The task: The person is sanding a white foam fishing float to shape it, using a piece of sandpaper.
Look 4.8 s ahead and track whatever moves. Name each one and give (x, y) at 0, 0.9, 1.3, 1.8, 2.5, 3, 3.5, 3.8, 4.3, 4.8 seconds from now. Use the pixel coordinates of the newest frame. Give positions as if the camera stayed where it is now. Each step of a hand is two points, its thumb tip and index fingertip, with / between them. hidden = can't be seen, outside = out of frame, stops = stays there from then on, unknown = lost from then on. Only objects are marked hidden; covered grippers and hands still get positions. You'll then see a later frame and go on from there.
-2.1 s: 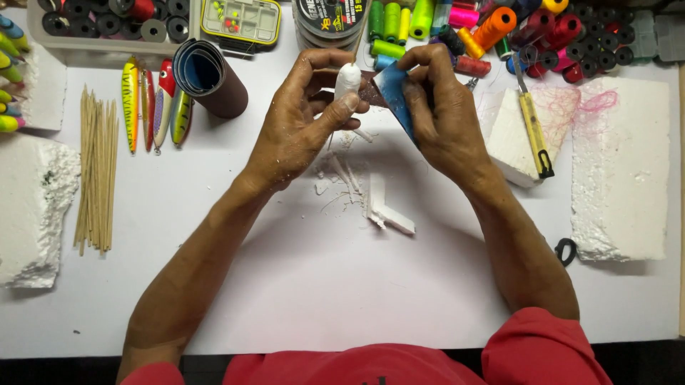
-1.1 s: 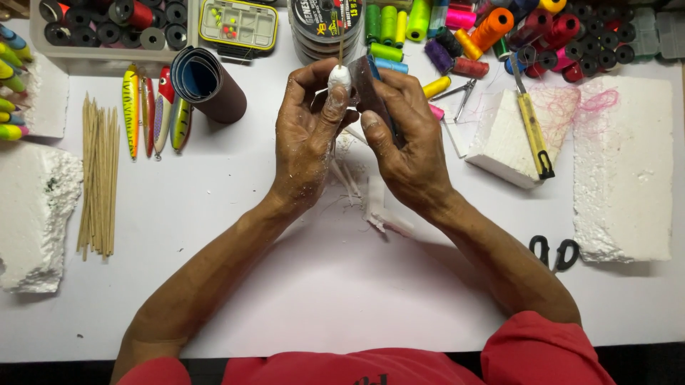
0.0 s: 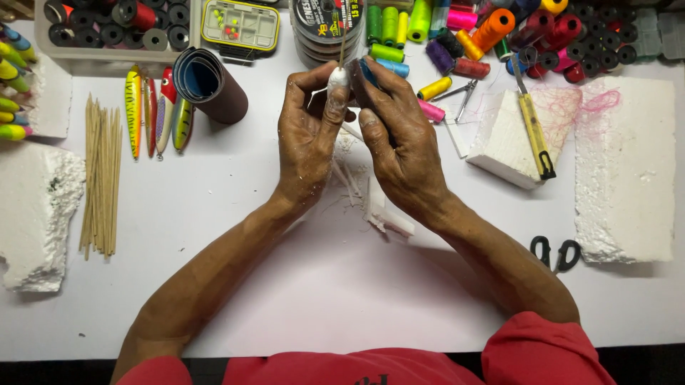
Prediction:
white foam float on a wooden skewer: (337, 89) (345, 97) (347, 107) (344, 106) (344, 99) (346, 103) (347, 104) (347, 104) (349, 97) (337, 92)
blue-backed piece of sandpaper: (366, 88) (394, 61) (353, 79) (353, 80) (371, 60) (364, 74) (362, 94) (363, 91) (380, 54) (368, 57)
left hand: (341, 94)/(335, 72) (334, 92)/(345, 74) (346, 99)/(348, 101) (337, 96)/(348, 87) (333, 89)/(351, 75) (333, 92)/(356, 77) (333, 90)/(363, 83) (334, 93)/(363, 84) (337, 96)/(351, 71) (344, 101)/(327, 77)
right hand: (365, 113)/(358, 67) (401, 91)/(394, 53) (371, 114)/(353, 88) (377, 108)/(356, 85) (393, 92)/(374, 65) (381, 93)/(364, 70) (381, 111)/(362, 89) (382, 107)/(363, 85) (402, 80)/(388, 56) (392, 94)/(376, 65)

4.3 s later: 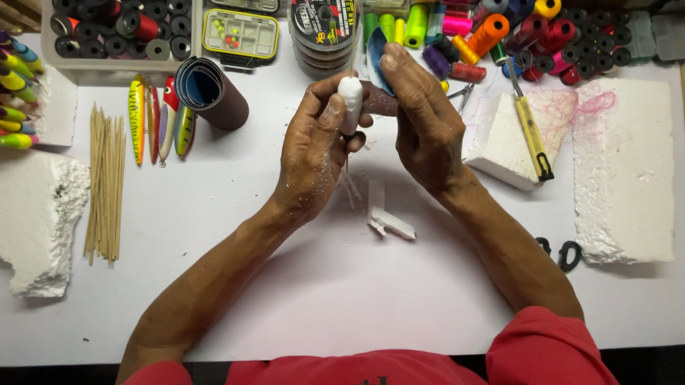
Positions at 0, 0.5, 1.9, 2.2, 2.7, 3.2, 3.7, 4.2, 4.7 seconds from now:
blue-backed piece of sandpaper: (379, 62) (367, 65) (368, 79) (370, 67) (376, 100) (369, 108) (382, 90) (376, 93) (366, 115)
left hand: (338, 103)/(351, 79) (344, 107)/(328, 85) (347, 109)/(347, 91) (347, 111)/(341, 89) (348, 118)/(344, 93) (352, 116)/(349, 98) (351, 115)/(347, 97) (345, 116)/(343, 93) (345, 113)/(343, 92)
right hand: (401, 87)/(387, 63) (391, 100)/(375, 72) (382, 107)/(369, 76) (388, 99)/(371, 70) (377, 123)/(371, 99) (380, 120)/(371, 106) (395, 96)/(385, 88) (387, 99)/(378, 88) (376, 118)/(367, 108)

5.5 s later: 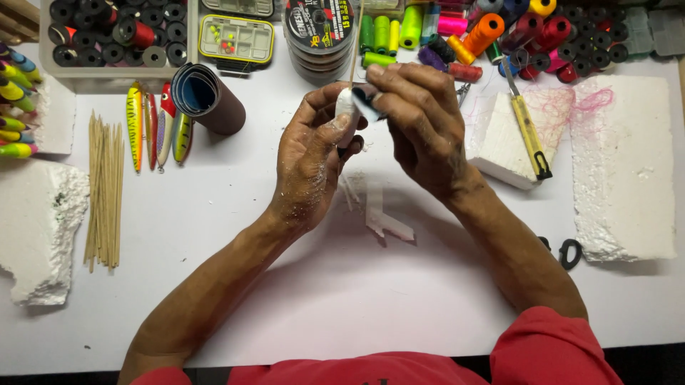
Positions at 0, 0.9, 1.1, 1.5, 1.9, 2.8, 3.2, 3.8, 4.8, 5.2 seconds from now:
white foam float on a wooden skewer: (346, 115) (346, 116) (344, 118) (346, 117) (348, 121) (347, 119) (347, 118) (347, 121) (349, 128) (349, 129)
blue-backed piece of sandpaper: (369, 103) (370, 105) (367, 98) (370, 109) (365, 123) (364, 131) (374, 102) (366, 117) (379, 100) (369, 124)
left hand: (343, 124)/(344, 93) (348, 121)/(340, 98) (346, 124)/(339, 97) (347, 123)/(341, 99) (347, 124)/(345, 101) (346, 128)/(344, 100) (346, 125)/(343, 100) (344, 123)/(347, 101) (336, 125)/(348, 109) (340, 127)/(352, 113)
right hand: (379, 106)/(373, 96) (375, 109)/(375, 102) (381, 104)/(370, 94) (374, 112)/(375, 106) (373, 123)/(366, 116) (373, 132)/(365, 119) (375, 113)/(374, 104) (373, 119)/(369, 106) (383, 105)/(382, 90) (366, 118)/(375, 118)

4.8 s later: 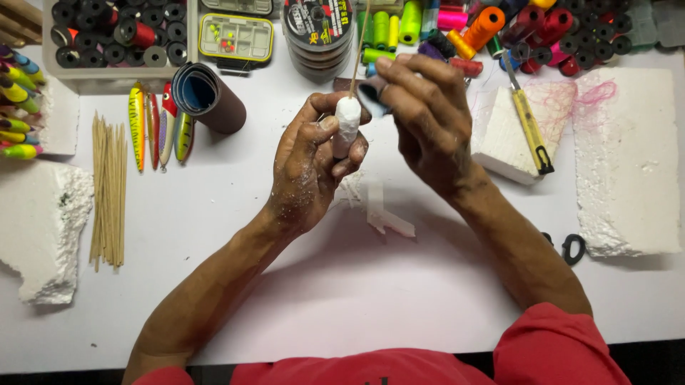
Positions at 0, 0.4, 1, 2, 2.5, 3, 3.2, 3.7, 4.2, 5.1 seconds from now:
white foam float on a wooden skewer: (346, 124) (345, 125) (346, 120) (338, 113) stops
blue-backed piece of sandpaper: (376, 95) (365, 120) (376, 86) (356, 103) (367, 95) (368, 86) (355, 105) (369, 99) (370, 85) (380, 69)
left hand: (332, 122)/(344, 105) (336, 123)/(348, 109) (338, 121)/(347, 90) (333, 125)/(340, 86) (337, 115)/(337, 84) (337, 119)/(342, 89) (338, 116)/(345, 85) (337, 116)/(348, 86) (337, 118)/(346, 88) (338, 115)/(340, 86)
right hand: (380, 100)/(379, 85) (362, 114)/(371, 113) (386, 91)/(380, 75) (365, 126)/(350, 116) (371, 116)/(364, 101) (376, 106)/(364, 90) (369, 129)/(355, 119) (373, 122)/(365, 112) (383, 107)/(369, 93) (385, 88)/(378, 70)

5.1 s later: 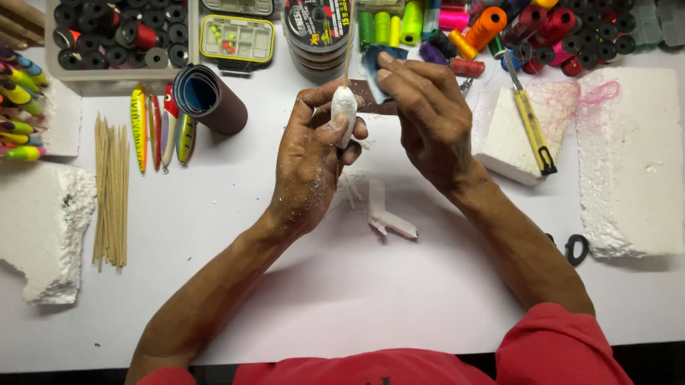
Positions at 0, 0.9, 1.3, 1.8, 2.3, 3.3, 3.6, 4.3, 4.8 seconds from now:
blue-backed piece of sandpaper: (382, 72) (378, 86) (369, 100) (379, 84) (370, 97) (379, 85) (381, 83) (377, 88) (361, 107)
right hand: (388, 91)/(380, 73) (389, 107)/(373, 94) (375, 124)/(366, 113) (389, 107)/(375, 93) (363, 114)/(369, 110) (386, 106)/(372, 91) (388, 105)/(372, 90) (386, 108)/(369, 94) (361, 128)/(357, 120)

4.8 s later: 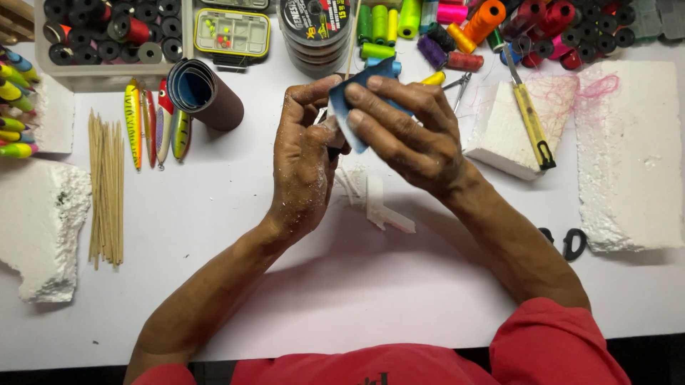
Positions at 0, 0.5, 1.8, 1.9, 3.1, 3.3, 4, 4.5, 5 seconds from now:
blue-backed piece of sandpaper: (359, 103) (366, 99) (361, 96) (377, 75) (359, 97) (367, 99) (396, 83) (367, 108) (375, 86)
right hand: (358, 124)/(355, 116) (353, 121)/(360, 116) (363, 118)/(354, 109) (385, 96)/(371, 83) (363, 118)/(354, 112) (372, 122)/(353, 112) (397, 91)/(395, 76) (374, 113)/(364, 101) (386, 94)/(375, 76)

